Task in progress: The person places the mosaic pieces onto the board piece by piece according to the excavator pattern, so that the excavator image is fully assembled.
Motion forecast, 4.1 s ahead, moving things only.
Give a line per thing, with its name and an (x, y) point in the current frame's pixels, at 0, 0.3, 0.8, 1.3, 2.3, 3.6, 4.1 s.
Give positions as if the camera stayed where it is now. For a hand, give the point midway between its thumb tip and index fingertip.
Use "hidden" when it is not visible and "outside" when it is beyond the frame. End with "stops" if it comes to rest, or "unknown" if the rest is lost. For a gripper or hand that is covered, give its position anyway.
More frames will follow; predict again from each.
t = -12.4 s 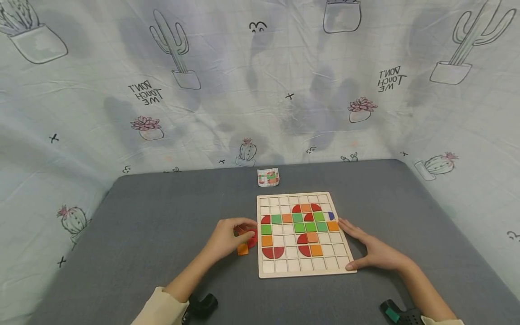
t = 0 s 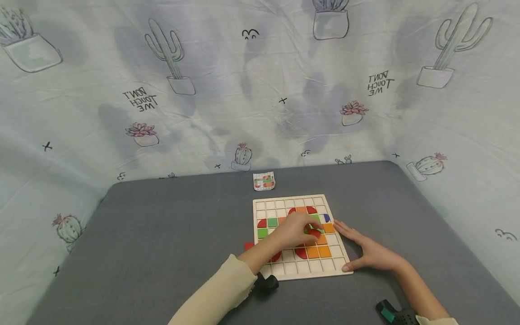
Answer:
red quarter-circle tile: (314, 234) (329, 238) stops
red quarter-circle tile: (249, 246) (249, 246) (249, 246) (249, 246) (249, 246) (248, 250) (268, 241)
left hand: (320, 237) (334, 241) (336, 242) (336, 241) (272, 231) (247, 254) (271, 243)

